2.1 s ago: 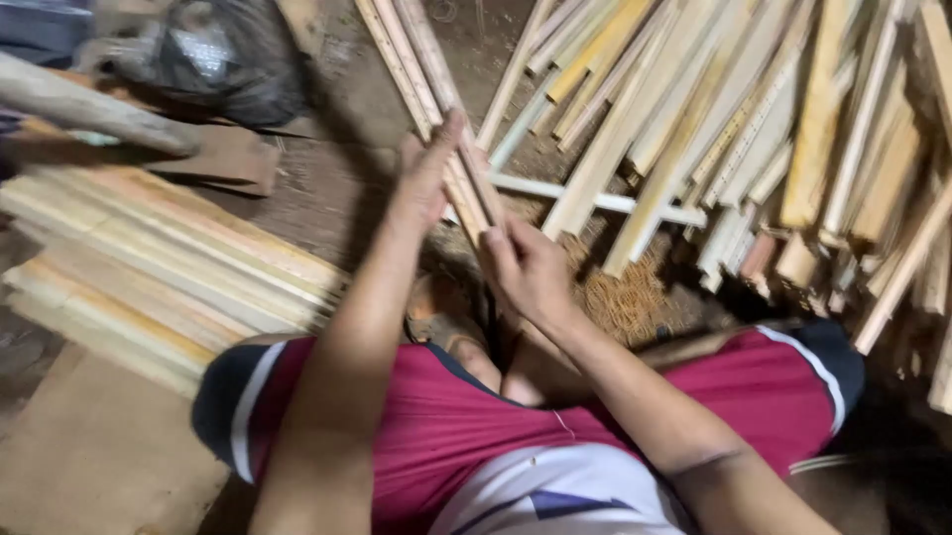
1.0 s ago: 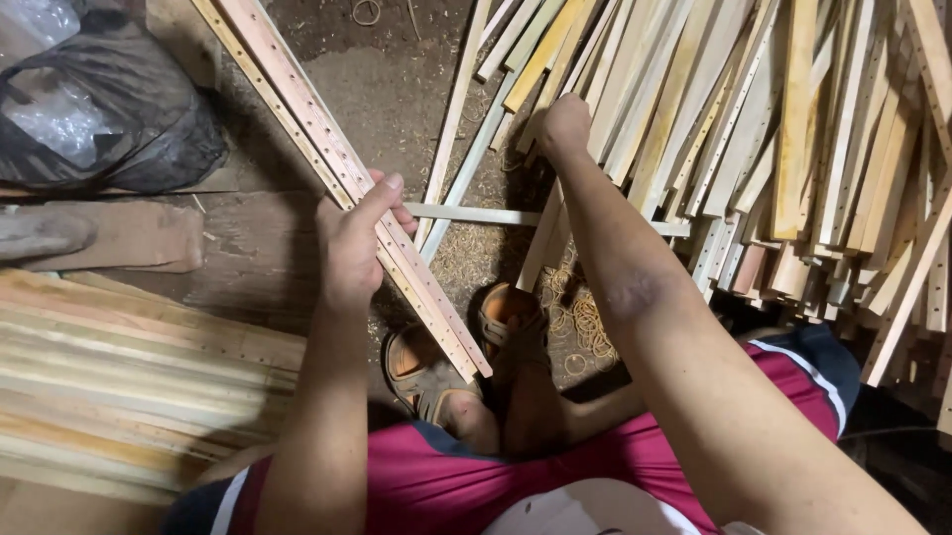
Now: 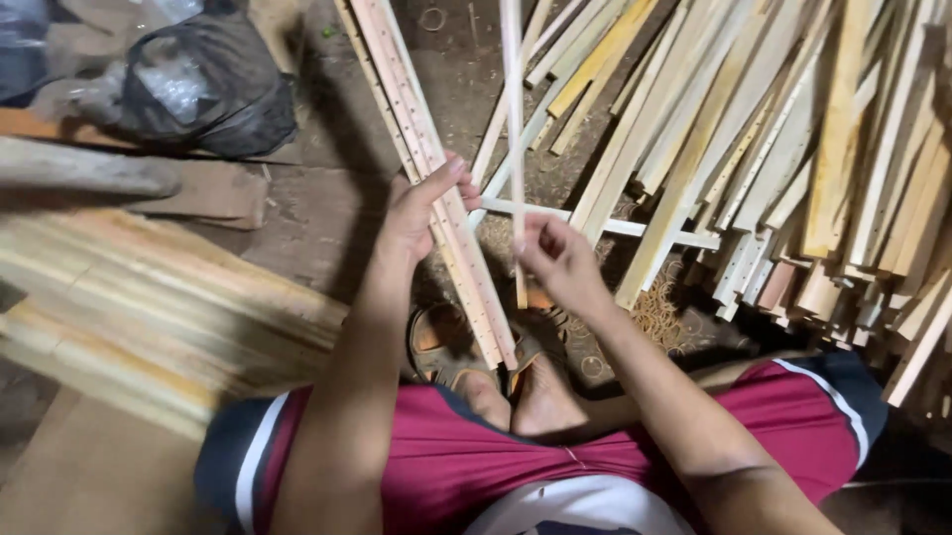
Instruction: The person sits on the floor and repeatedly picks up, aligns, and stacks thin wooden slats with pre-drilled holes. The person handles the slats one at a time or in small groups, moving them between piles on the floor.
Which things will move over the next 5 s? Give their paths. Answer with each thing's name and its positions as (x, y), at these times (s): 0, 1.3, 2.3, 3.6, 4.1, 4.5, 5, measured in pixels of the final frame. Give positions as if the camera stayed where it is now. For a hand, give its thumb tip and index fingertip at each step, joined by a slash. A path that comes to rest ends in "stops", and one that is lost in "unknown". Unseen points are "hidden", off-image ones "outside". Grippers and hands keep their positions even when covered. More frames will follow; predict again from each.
bundle of drilled wooden slats: (428, 163) (371, 273) (470, 247) (602, 252) (585, 266) (501, 204) (374, 167)
orange rubber band: hidden hidden hidden (718, 226) (866, 214) (607, 213) (239, 90)
left hand: (464, 161)/(457, 160) (234, 148)/(267, 142) (536, 260)/(517, 242) (663, 283)/(661, 236) (597, 334)/(605, 263) (579, 190)/(565, 143) (334, 52)/(167, 96)
right hand: (508, 245)/(512, 227) (530, 424)/(486, 387) (627, 307)/(635, 313) (687, 249)/(649, 252) (925, 202)/(855, 180) (675, 304)/(639, 259) (582, 314)/(572, 269)

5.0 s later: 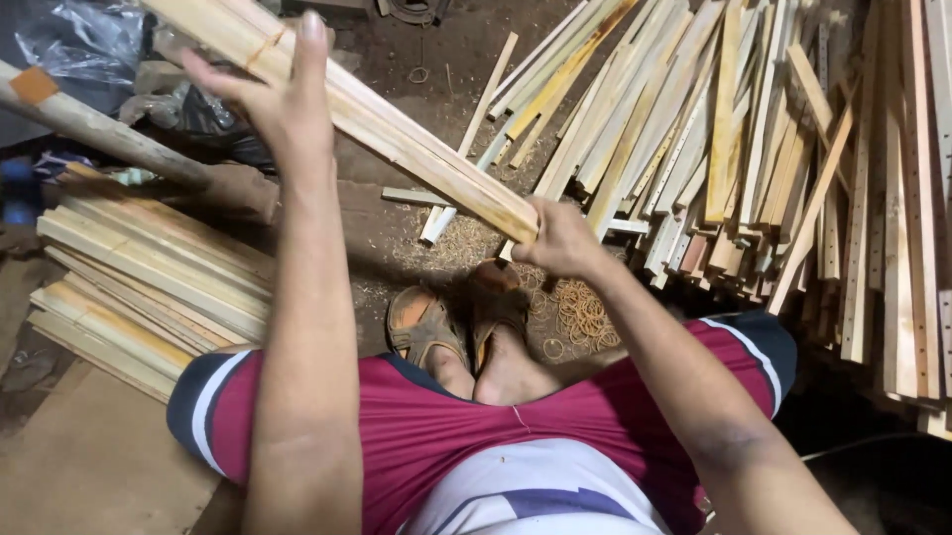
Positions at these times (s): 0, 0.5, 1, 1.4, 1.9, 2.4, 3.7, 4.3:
bundle of drilled wooden slats: (350, 111) (412, 213) (475, 201) (469, 198) (505, 220) (512, 214) (463, 170) (324, 237)
orange rubber band: hidden hidden hidden hidden (647, 163) (601, 131) (428, 24) hidden
left hand: (324, 24)/(227, 39) (480, 219)/(478, 189) (497, 218)/(488, 196) (489, 228)/(478, 208) (511, 263)/(505, 228) (520, 255)/(521, 208) (477, 81)/(466, 74) (345, 213)/(329, 240)
right hand: (518, 258)/(510, 225) (643, 155)/(639, 148) (585, 286)/(596, 290) (597, 284)/(609, 287) (652, 144)/(650, 170) (605, 110)/(597, 132) (483, 286)/(490, 241) (454, 340)/(453, 323)

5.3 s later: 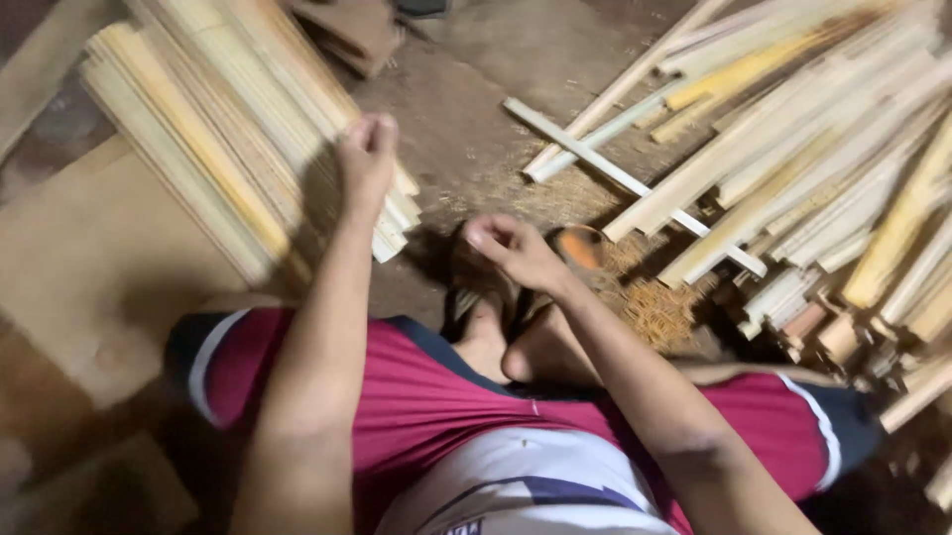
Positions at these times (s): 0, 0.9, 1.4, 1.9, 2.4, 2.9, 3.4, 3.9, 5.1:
bundle of yellow and pale drilled slats: hidden hidden (779, 207) (746, 164) (686, 134) (678, 141) (672, 153) (661, 147) (656, 133)
yellowish drilled slat: hidden hidden hidden hidden (881, 204) (820, 203) (818, 215) (766, 157) hidden
left hand: (383, 120)/(380, 128) (671, 151)/(666, 146) (805, 168)/(800, 160) (780, 143)/(735, 145) (735, 107)/(710, 123) (727, 105)/(710, 124) (727, 112)/(716, 128) (713, 105)/(697, 121) (704, 97)/(677, 98)
right hand: (471, 233)/(470, 222) (695, 225)/(695, 227) (698, 264)/(711, 269) (702, 231)/(673, 241) (807, 258)/(818, 276) (733, 264)/(740, 274) (745, 259)/(765, 260) (691, 206)/(697, 223) (629, 226)/(608, 245)

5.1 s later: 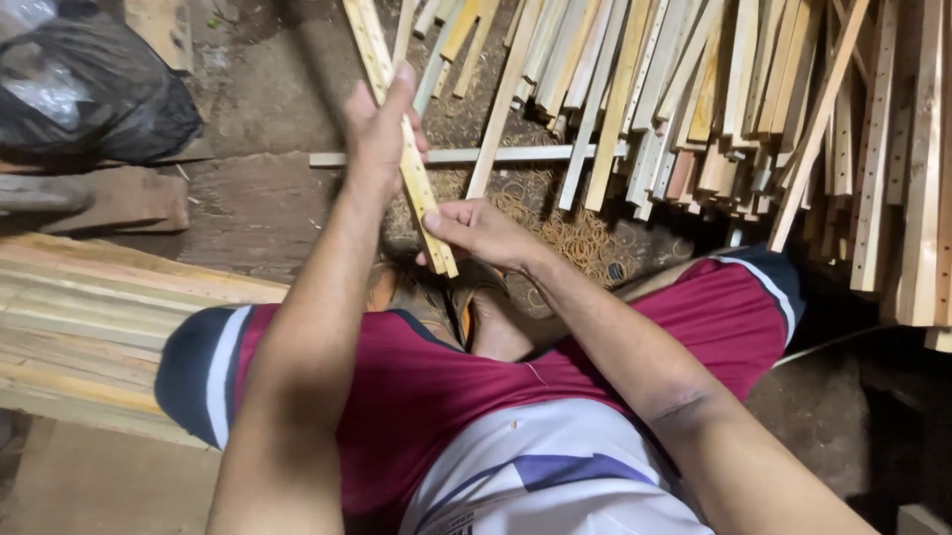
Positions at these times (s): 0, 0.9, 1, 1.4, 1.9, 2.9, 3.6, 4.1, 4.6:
bundle of yellow and pale drilled slats: (396, 126) (332, 123) (333, 123) (345, 127) (374, 139) (306, 160) (376, 133) (322, 109) (326, 120)
grey drilled slat: (592, 97) (591, 98) (582, 97) (582, 99) (393, 97) hidden hidden hidden hidden
whitish grey wooden slat: (469, 155) (469, 155) (469, 155) (469, 155) (469, 155) (451, 109) (375, 116) hidden hidden
left hand: (406, 67)/(400, 74) (327, 46)/(281, 56) (336, 48)/(279, 59) (354, 58)/(331, 69) (374, 81)/(372, 85) (306, 104)/(288, 101) (407, 119)/(380, 96) (351, 101)/(339, 84) (346, 92)/(338, 85)
right hand: (433, 223)/(438, 244) (560, 160)/(575, 173) (561, 153)/(561, 163) (581, 151)/(562, 150) (423, 193)/(424, 156) (434, 72)/(432, 83) (402, 86)/(381, 89) (364, 246)/(374, 147) (367, 225)/(369, 214)

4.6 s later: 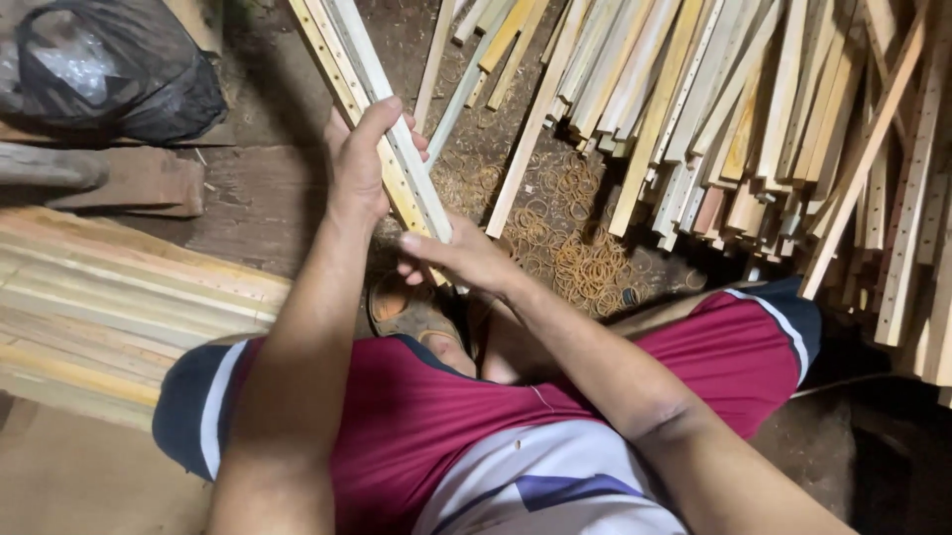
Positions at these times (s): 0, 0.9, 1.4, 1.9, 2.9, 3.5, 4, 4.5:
bundle of yellow and pale drilled slats: (375, 126) (338, 98) (350, 95) (364, 97) (352, 93) (350, 67) stops
tan drilled slat: (518, 53) (531, 27) outside (448, 64) hidden hidden hidden hidden
left hand: (399, 101)/(388, 92) (375, 78)/(323, 70) (389, 93)/(311, 97) (407, 102)/(379, 91) (394, 114)/(326, 118) (394, 96)/(373, 85) (391, 101)/(377, 89) (401, 117)/(388, 110)
right hand: (407, 238)/(403, 224) (473, 114)/(478, 122) (474, 44)/(475, 46) (441, 225)/(441, 206) (478, 27)/(490, 33) (460, 31)/(458, 42) (512, 34)/(520, 40) (534, 21)/(532, 22)

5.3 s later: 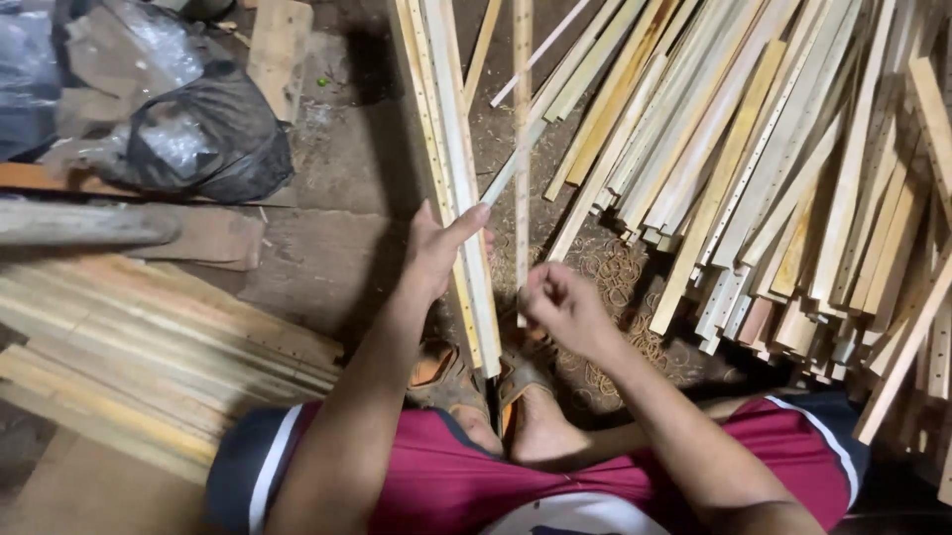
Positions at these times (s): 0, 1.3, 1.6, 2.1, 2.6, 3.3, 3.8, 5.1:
bundle of yellow and pale drilled slats: (451, 178) (448, 248) (464, 248) (468, 248) (449, 242) (456, 248) (433, 226) (395, 266)
left hand: (485, 209)/(454, 201) (479, 211)/(475, 219) (491, 217)/(487, 226) (482, 209)/(487, 210) (476, 211)/(472, 215) (464, 198)/(463, 189) (467, 208)/(468, 219) (439, 204)/(422, 212)
right hand: (528, 292)/(525, 291) (483, 404)/(527, 320) (494, 394)/(520, 308) (495, 395)/(534, 311) (490, 393)/(535, 329) (548, 348)/(521, 302) (514, 366)/(506, 302) (585, 315)/(590, 314)

